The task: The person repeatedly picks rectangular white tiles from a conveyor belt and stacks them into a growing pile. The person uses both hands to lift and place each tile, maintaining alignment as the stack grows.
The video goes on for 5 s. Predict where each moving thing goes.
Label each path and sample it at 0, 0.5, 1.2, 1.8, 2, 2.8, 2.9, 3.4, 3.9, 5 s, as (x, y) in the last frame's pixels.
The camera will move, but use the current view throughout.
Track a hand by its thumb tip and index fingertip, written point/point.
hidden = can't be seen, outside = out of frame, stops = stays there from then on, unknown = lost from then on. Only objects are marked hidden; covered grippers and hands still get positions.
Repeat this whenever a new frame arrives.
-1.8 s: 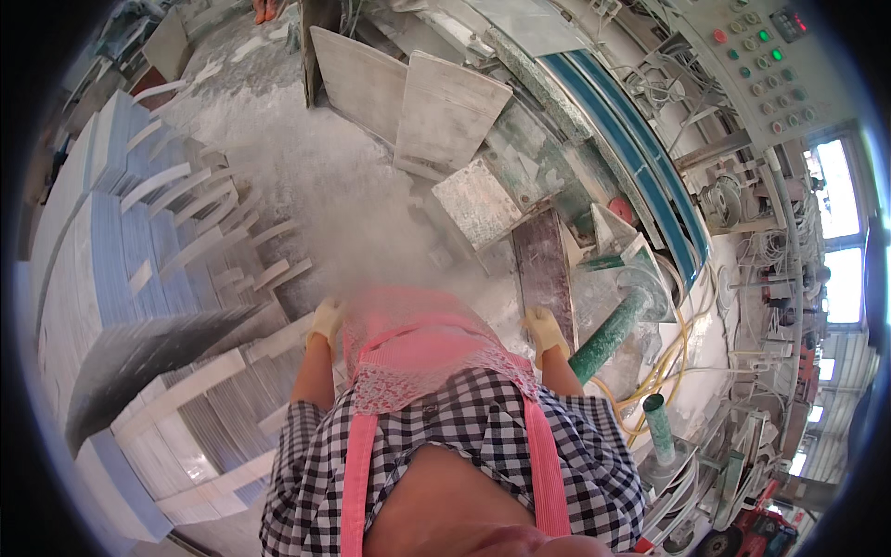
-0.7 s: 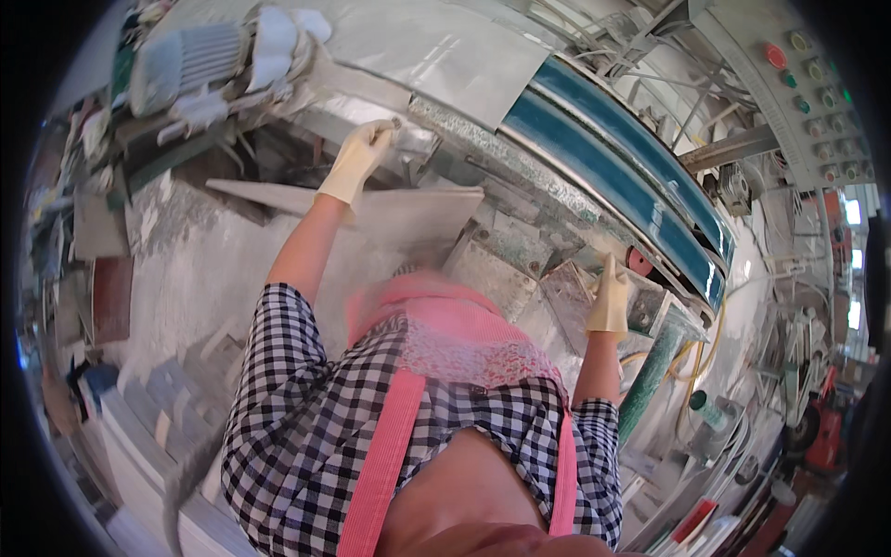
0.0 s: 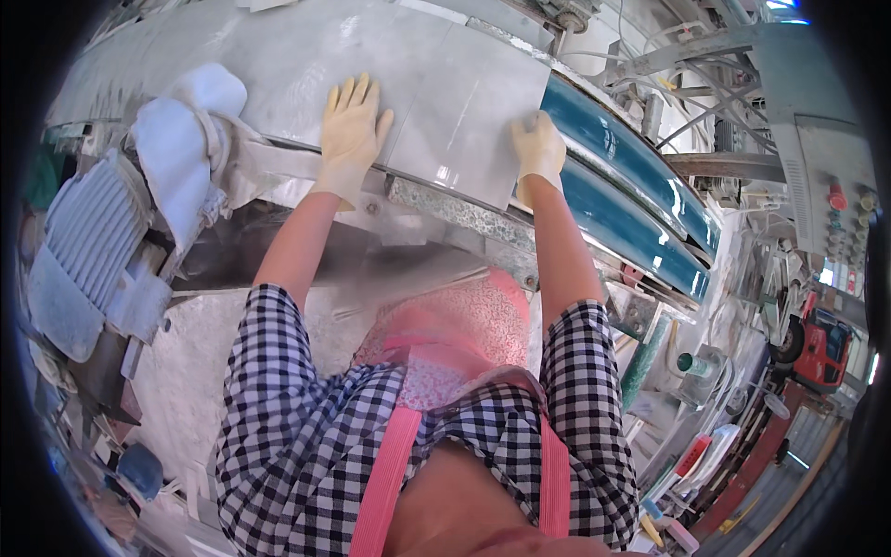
white rectangular tile bunch: (501, 128) (514, 123) (574, 167) (575, 200) (591, 206) (571, 168) (560, 155) (514, 101) (555, 81) (539, 49)
white rectangular tile: (443, 111) (443, 111) (443, 111) (443, 111) (443, 111) (483, 110) (483, 115) (495, 96) hidden hidden
left hand: (385, 112)/(375, 83) (389, 111)/(378, 82) (488, 118)/(481, 92) (609, 165)/(593, 176) (634, 201)/(625, 191) (508, 114)/(493, 71) (505, 111)/(489, 71) (495, 66)/(486, 62) (535, 82)/(526, 44) (471, 46)/(464, 11)
right hand: (519, 124)/(539, 118) (542, 103)/(529, 109) (601, 183)/(597, 172) (606, 234)/(587, 217) (621, 241)/(599, 219) (599, 190)/(597, 172) (590, 177)/(592, 160) (536, 109)/(544, 107) (572, 134)/(590, 109) (559, 101)/(572, 95)

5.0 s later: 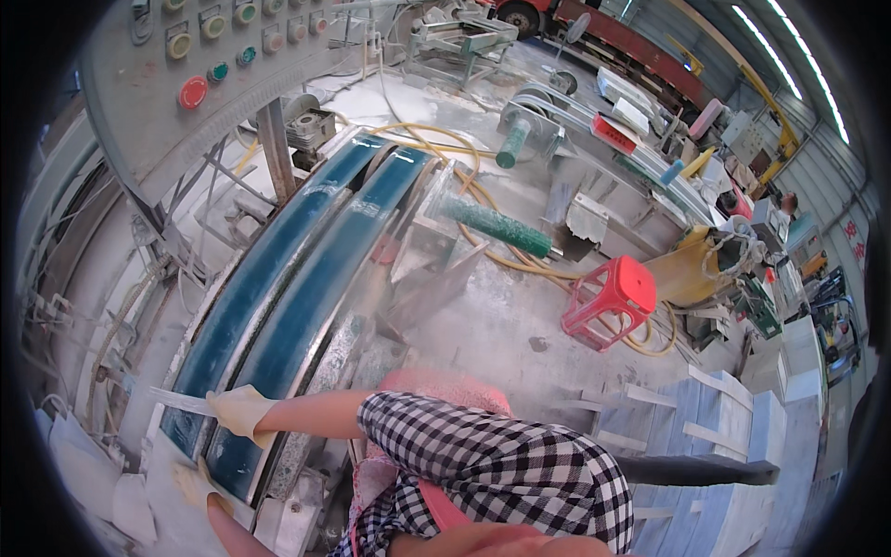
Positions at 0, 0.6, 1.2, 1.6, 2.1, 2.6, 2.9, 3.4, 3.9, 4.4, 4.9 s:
white rectangular tile bunch: (188, 404) (186, 401) (186, 400) (187, 397) (194, 449) (226, 428) (239, 418) (244, 423) (248, 419) (235, 420) (242, 415)
white rectangular tile: (192, 480) (192, 480) (192, 480) (175, 509) (195, 548) (222, 511) hidden hidden hidden hidden hidden
white rectangular tile: hidden hidden hidden hidden hidden outside outside outside (217, 551) (229, 465) hidden
left hand: (197, 457)/(169, 456) (171, 471)/(169, 469) (171, 448)/(169, 444) (191, 495)/(174, 502) (196, 524)/(195, 519) (213, 453)/(218, 436) (202, 498)/(196, 494) (206, 541)/(198, 548) (215, 520)/(199, 520) (223, 439)/(227, 433) (204, 402)/(203, 379)
right hand: (222, 421)/(216, 399) (224, 412)/(217, 394) (219, 416)/(209, 388) (226, 410)/(218, 386) (231, 454)/(226, 437) (255, 450)/(238, 393) (266, 432)/(244, 385) (279, 438)/(257, 389) (280, 435)/(260, 386) (253, 439)/(244, 385) (276, 436)/(245, 387)

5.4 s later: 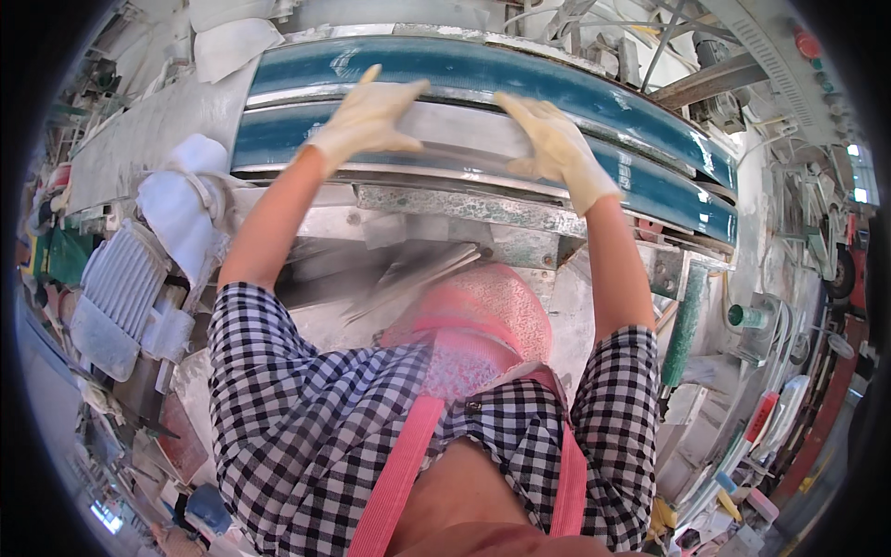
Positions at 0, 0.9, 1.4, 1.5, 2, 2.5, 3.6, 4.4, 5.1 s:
white rectangular tile bunch: (457, 136) (457, 124) (434, 119) (437, 121) (465, 125) (597, 390) (610, 551) outside outside
left hand: (410, 148)/(425, 81) (382, 143)/(373, 106) (361, 131)/(350, 102) (364, 136)/(353, 109) (373, 140)/(388, 92) (607, 382)/(607, 349) (639, 540)/(630, 530) outside outside
right hand: (515, 159)/(503, 95) (519, 167)/(552, 129) (504, 163)/(547, 107) (504, 161)/(545, 110) (533, 155)/(550, 133) (602, 418)/(590, 407) outside outside outside

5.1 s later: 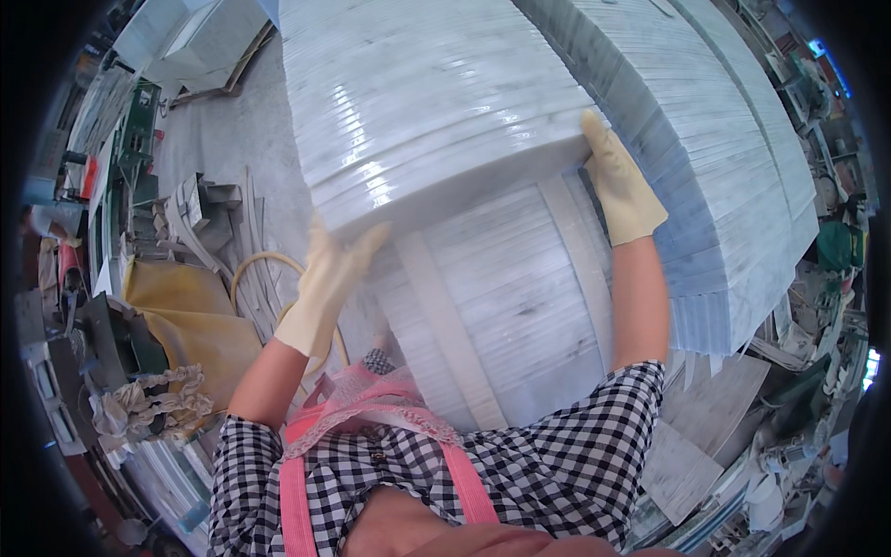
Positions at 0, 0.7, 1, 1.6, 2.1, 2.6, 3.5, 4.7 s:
white rectangular tile bunch: (457, 174) (498, 197) (516, 201) (494, 191) (462, 194) stops
left hand: (382, 225)/(358, 206) (437, 239)/(359, 178) (451, 239)/(367, 187) (428, 245)/(370, 177) (325, 265)/(321, 247) (286, 259)/(297, 243) (333, 132)/(344, 123) (461, 130)/(472, 58)
right hand: (588, 116)/(587, 112) (632, 129)/(610, 135) (633, 131)/(613, 139) (615, 116)/(640, 104) (363, 119)/(376, 75) (406, 130)/(418, 92) unknown

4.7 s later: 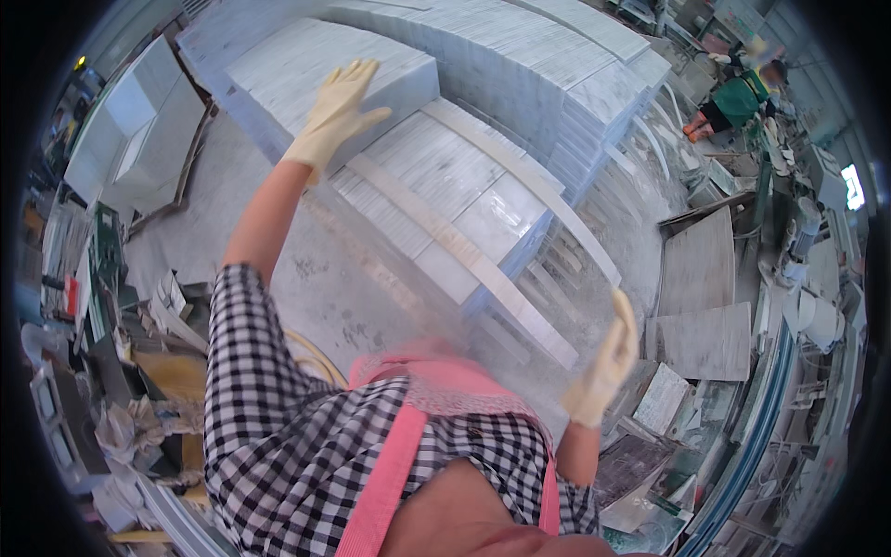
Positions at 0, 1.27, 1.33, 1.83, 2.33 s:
left hand: (374, 108)/(366, 65) (546, 245)/(557, 257) (557, 274)/(563, 284) (598, 355)/(600, 358) (517, 392)/(515, 385)
right hand: (618, 326)/(614, 301) (495, 488)/(496, 486) (481, 515)/(482, 509) (475, 502)/(467, 495) (488, 524)/(491, 523)

